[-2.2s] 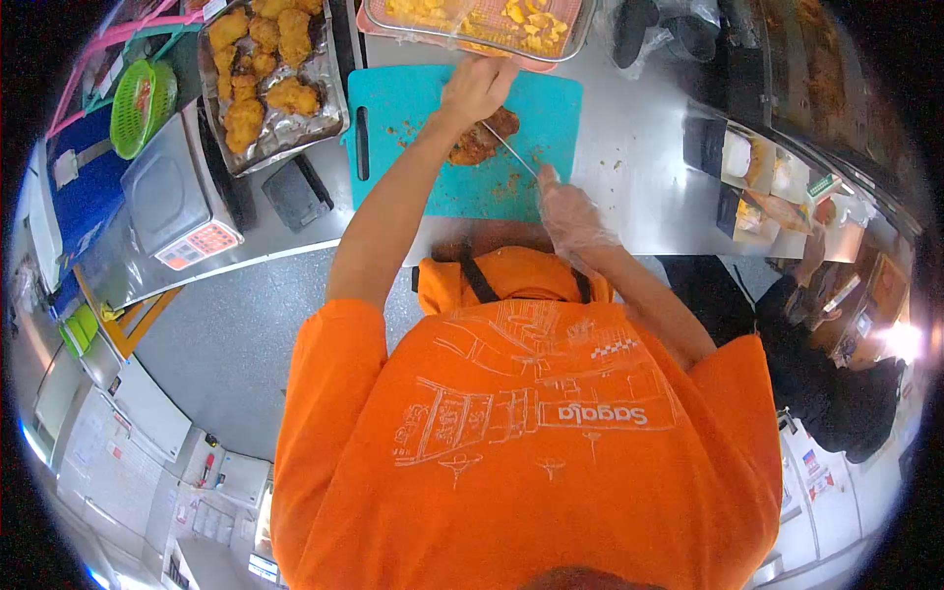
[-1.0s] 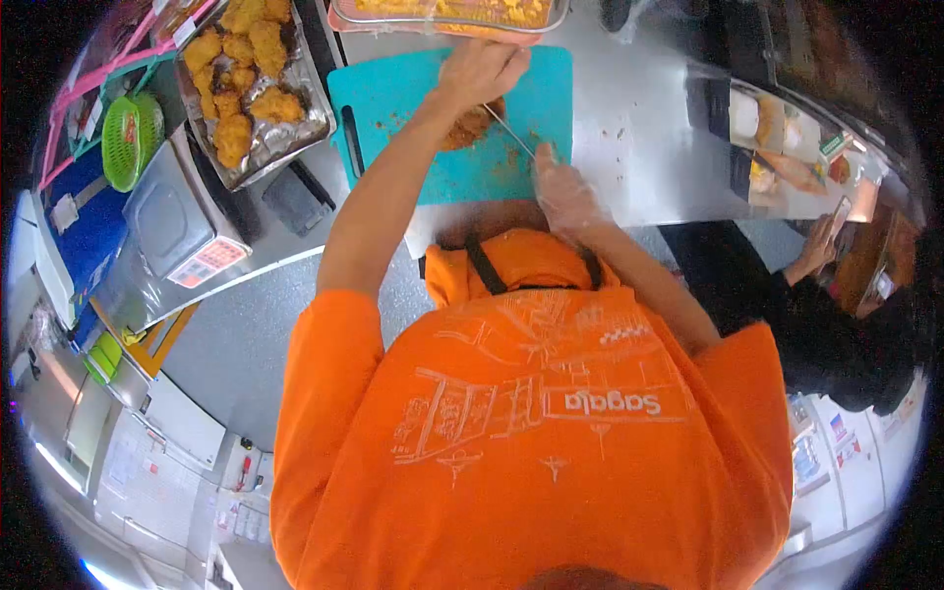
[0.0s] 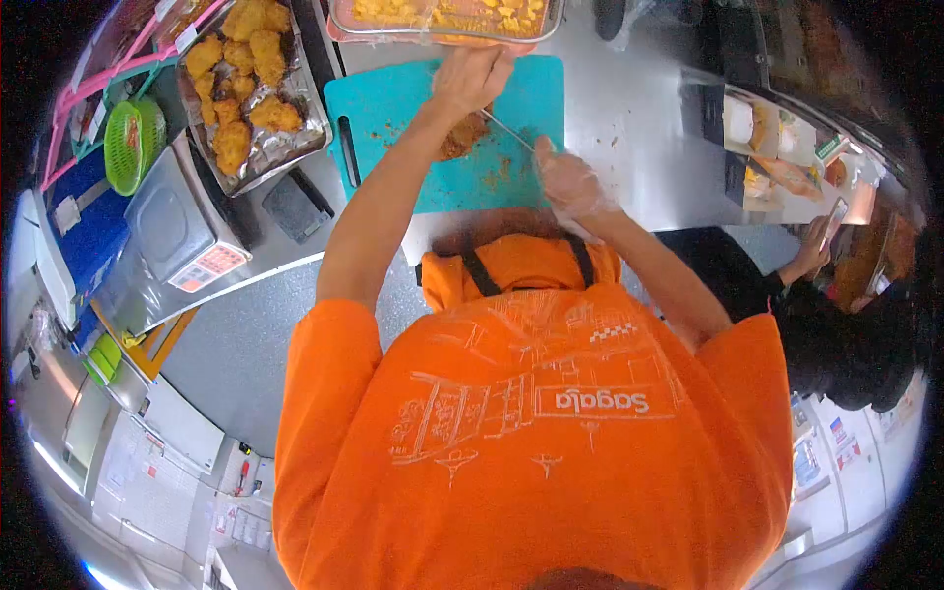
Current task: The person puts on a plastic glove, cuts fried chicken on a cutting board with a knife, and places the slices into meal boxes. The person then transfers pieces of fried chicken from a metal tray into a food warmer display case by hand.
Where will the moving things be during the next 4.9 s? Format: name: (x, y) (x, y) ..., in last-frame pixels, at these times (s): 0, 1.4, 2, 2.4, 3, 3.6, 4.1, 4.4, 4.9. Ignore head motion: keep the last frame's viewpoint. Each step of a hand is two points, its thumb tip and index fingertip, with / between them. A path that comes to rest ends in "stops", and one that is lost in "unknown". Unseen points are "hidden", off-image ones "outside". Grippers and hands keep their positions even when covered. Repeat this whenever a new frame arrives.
white-handled kitchen knife: (512, 133) (449, 158) (438, 144) (488, 162) (545, 129) stops
meal box with wrapped rice and chicken: (745, 121) (745, 121) (745, 121) (745, 121) (745, 121) (745, 121) (753, 123) (749, 121) (700, 101)
orange-lidded meal box with egg, greens, rice and chicken: (765, 187) (765, 187) (765, 187) (765, 187) (765, 187) (765, 187) (769, 191) (751, 184) (710, 174)
orange-lidded meal box with egg, greens and rice: (795, 140) (795, 140) (795, 140) (795, 140) (795, 140) (795, 140) (795, 140) (795, 140) (782, 166)
left hand: (507, 54)/(502, 56) (429, 74)/(432, 81) (427, 64)/(430, 69) (295, 136)/(305, 131) (373, 231)/(374, 235) (518, 183)/(513, 183) (750, 175)/(739, 144) (729, 160)/(722, 142) (664, 141)/(658, 128)
right hand: (552, 169)/(551, 154) (477, 210)/(480, 186) (472, 195)/(470, 157) (500, 203)/(513, 183) (700, 128)/(726, 129) (724, 149)/(725, 138) (772, 183)/(776, 176) (786, 182)/(781, 176) (783, 195)/(786, 189)

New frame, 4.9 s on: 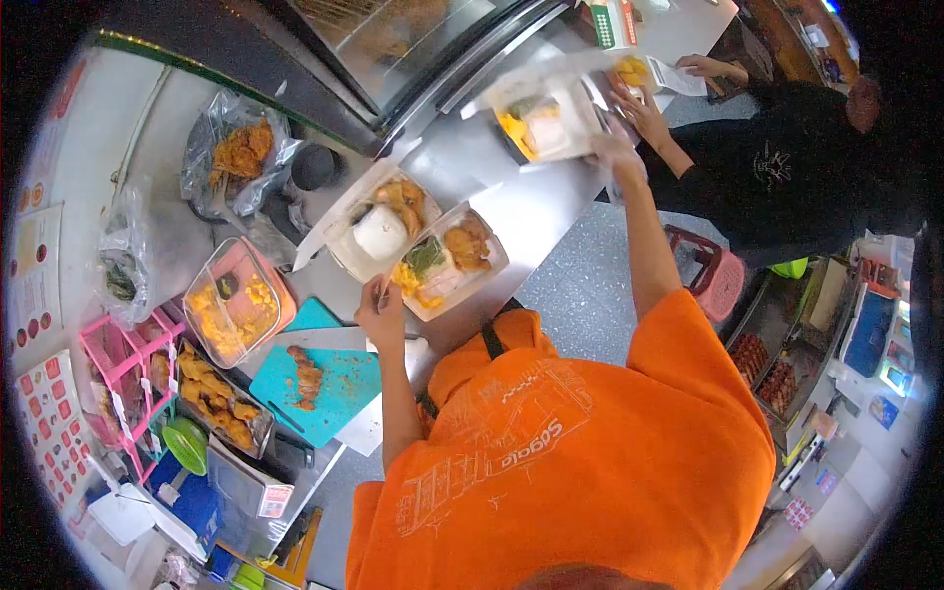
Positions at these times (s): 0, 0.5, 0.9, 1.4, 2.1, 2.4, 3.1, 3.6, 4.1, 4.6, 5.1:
dark brown fried chicken fillet: (307, 378) (307, 378) (307, 378) (307, 378) (307, 378) (307, 378) (297, 397) (293, 387) (294, 397) (296, 396) (303, 388)
meal box with wrapped rice and chicken: (382, 223) (380, 217) (398, 211) (437, 182) stops
orange-lidded meal box with egg, greens, rice and chicken: (445, 261) (440, 253) (470, 247) (505, 200) stops
orange-lidded meal box with egg, greens and rice: (547, 122) (586, 241) (541, 286) (534, 275) (471, 306) (404, 280) (342, 347) stops
left hand: (390, 285)/(383, 278) (387, 277)/(381, 271) (418, 265)/(407, 255) (426, 229)/(425, 217) (376, 349)/(371, 346) (349, 426)/(352, 430) (340, 458)/(341, 458) (315, 446)/(318, 446) stops
right hand: (586, 140)/(593, 123) (623, 260)/(627, 239) (586, 276)/(588, 257) (577, 256)/(580, 235) (518, 291)/(512, 277) (464, 284)/(474, 263) (298, 421)/(276, 407) (295, 401)/(278, 396) (306, 412)/(295, 372) (297, 407)/(291, 400) (362, 326)/(364, 312)

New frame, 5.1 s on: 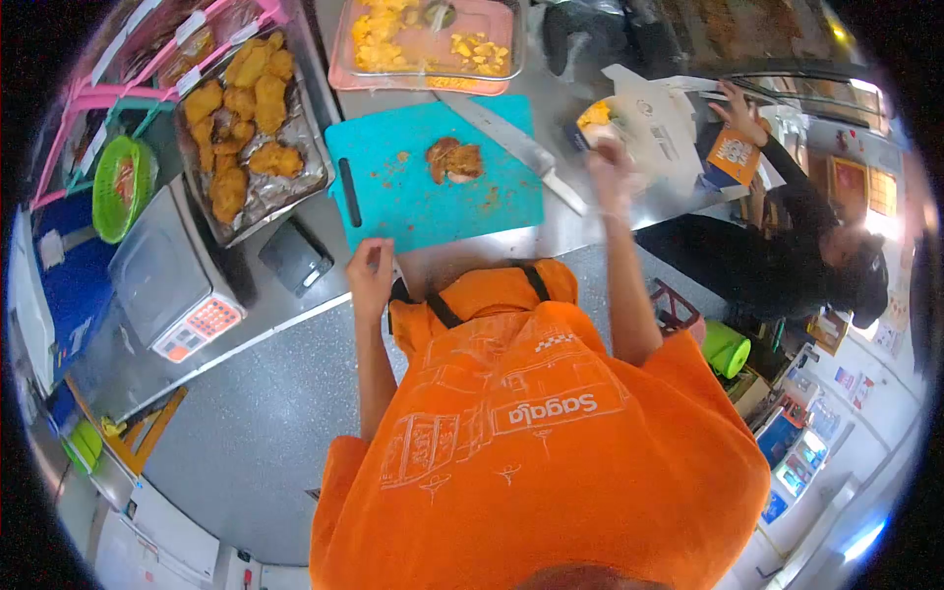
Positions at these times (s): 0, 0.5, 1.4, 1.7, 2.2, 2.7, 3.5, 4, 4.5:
dark brown fried chicken fillet: (454, 161) (442, 163) (461, 161) (465, 156) (668, 166) stops
orange-lidded meal box with egg, greens and rice: (622, 139) (622, 139) (622, 139) (622, 139) (622, 139) (633, 152) (656, 165) stops
left hand: (388, 244)/(386, 248) (411, 243)/(408, 246) (414, 225)/(409, 228) (408, 234)/(405, 239) (426, 226)/(419, 230) (516, 195)/(509, 192) (632, 188)/(618, 186) (578, 238)/(570, 233) (272, 205)/(282, 206)
right hand: (589, 152)/(594, 144) (446, 157)/(441, 145) (475, 178)/(500, 148) (461, 169)/(478, 139) (662, 181)/(678, 168) (652, 184)/(650, 177) (692, 297)/(677, 281) (644, 222)/(643, 196) (487, 250)/(479, 230)

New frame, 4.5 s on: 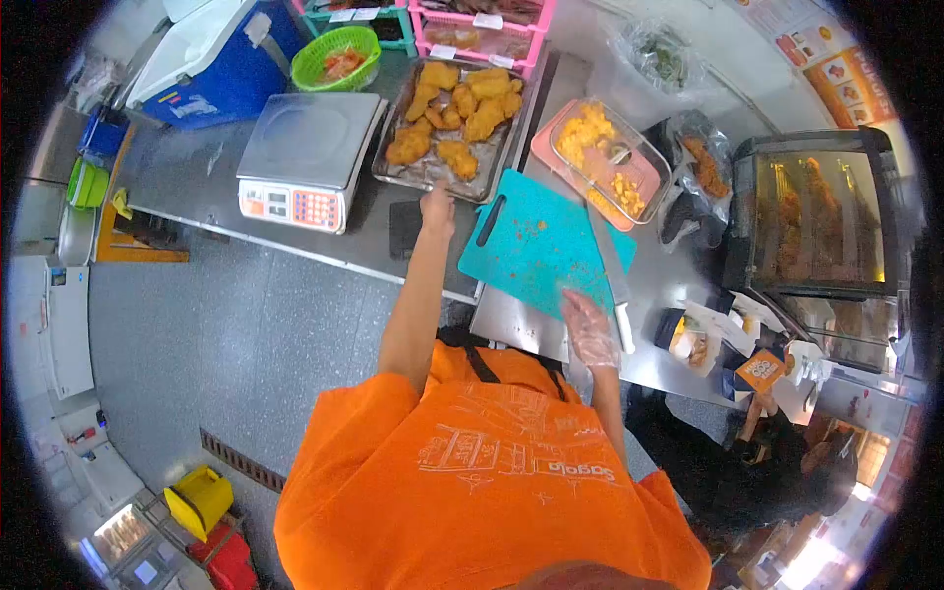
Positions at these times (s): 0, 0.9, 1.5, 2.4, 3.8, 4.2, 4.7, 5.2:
foil-lined metal tray of fried chicken: (451, 127) (447, 159) (603, 300) (629, 382) (643, 350) (616, 354) (553, 354) (540, 347)
glass food warmer door: hidden (835, 307) (848, 332) (853, 358) (856, 348) stops
golden fried chicken piece: hidden hidden hidden hidden (870, 356) (837, 362) (759, 362) (626, 331)
left hand: (444, 181)/(446, 188) (428, 230)/(429, 220) (574, 394)/(557, 360) (600, 462)/(586, 430) (610, 434)/(592, 401) (578, 442)/(560, 406) (522, 433)/(507, 401) (511, 425)/(495, 392)
right hand: (566, 310)/(567, 296) (657, 367)/(651, 359) (799, 325)/(802, 317) (838, 346)/(833, 348) (870, 372)/(871, 358) (842, 375)/(839, 358) (772, 381)/(768, 360) (635, 335)/(630, 326)

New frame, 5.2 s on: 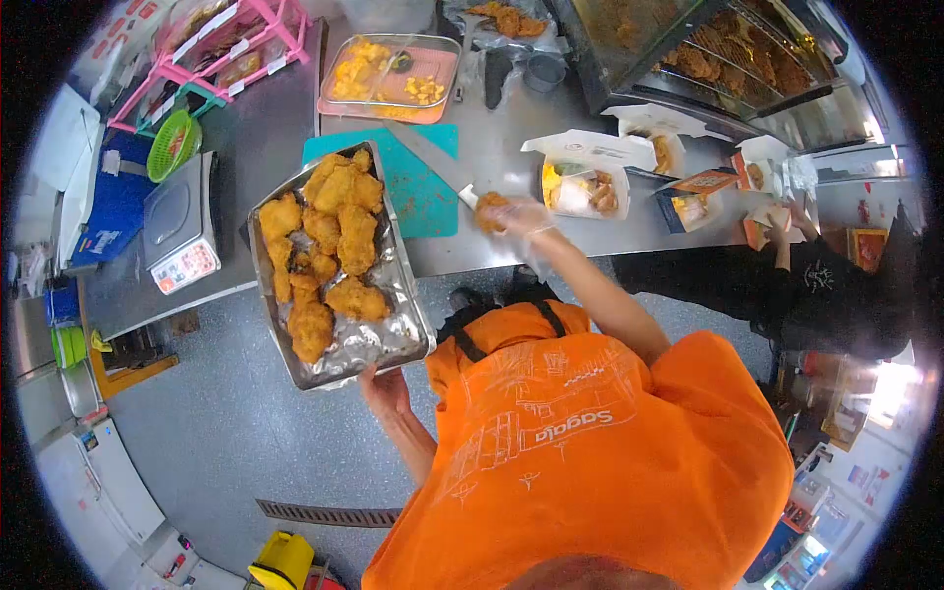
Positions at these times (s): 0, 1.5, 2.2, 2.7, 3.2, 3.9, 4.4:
white-handled kitchen knife: (443, 167) (399, 171) (400, 184) (393, 186) (384, 189) (398, 188) (396, 182)
foil-lined metal tray of fried chicken: (338, 265) (257, 154) stops
golden fried chicken piece: (491, 212) (387, 175) stops
left hand: (371, 366)/(355, 340) (256, 195)/(261, 193) (397, 126)/(388, 138) (385, 110)/(386, 132) (383, 123)/(380, 145) (379, 112)/(382, 134) (350, 107)/(357, 118)
right hand: (481, 207)/(483, 203) (428, 199)/(432, 192) (418, 204)/(421, 196) (410, 203)/(416, 197) (400, 212)/(403, 199) (413, 206)/(413, 195) (401, 190)/(408, 179)

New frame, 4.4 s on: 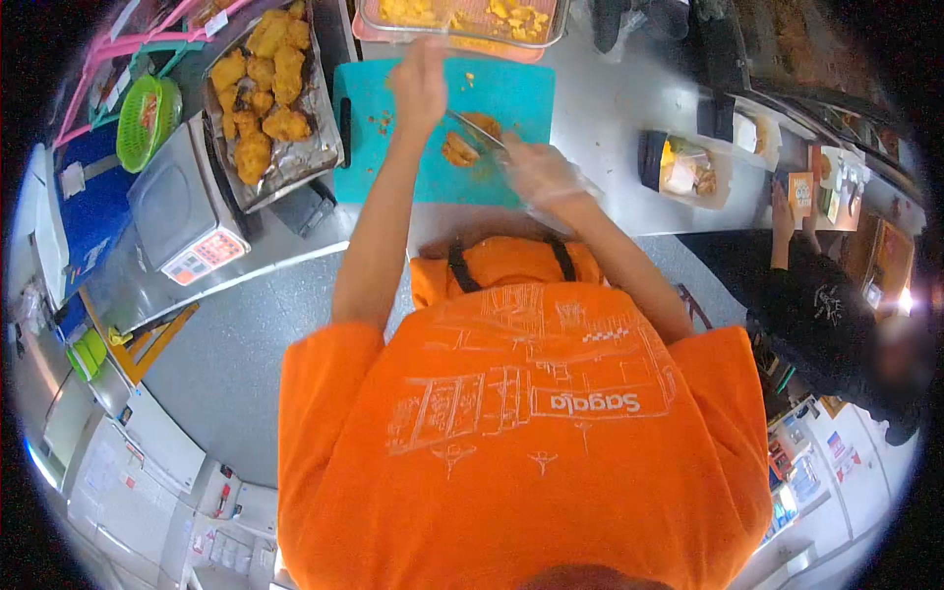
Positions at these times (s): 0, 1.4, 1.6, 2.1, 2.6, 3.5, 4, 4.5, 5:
white-handled kitchen knife: (485, 136) (534, 91) (534, 91) (534, 91) (534, 91) (507, 115) (498, 155) (502, 140) (502, 138)
left hand: (436, 51)/(439, 60) (433, 193)/(432, 199) (431, 197)/(428, 205) (407, 222)/(407, 228) (391, 242)/(394, 245) (426, 196)/(422, 210) (455, 92)/(455, 107) (477, 69)/(470, 85) (479, 64)/(472, 81)
right hand: (509, 165)/(513, 146) (710, 196)/(703, 190) (690, 191)/(685, 187) (485, 177)/(482, 169) (470, 177)/(464, 175) (546, 166)/(553, 155) (534, 191)/(537, 183) (539, 164)/(543, 156) (532, 162)/(535, 153)

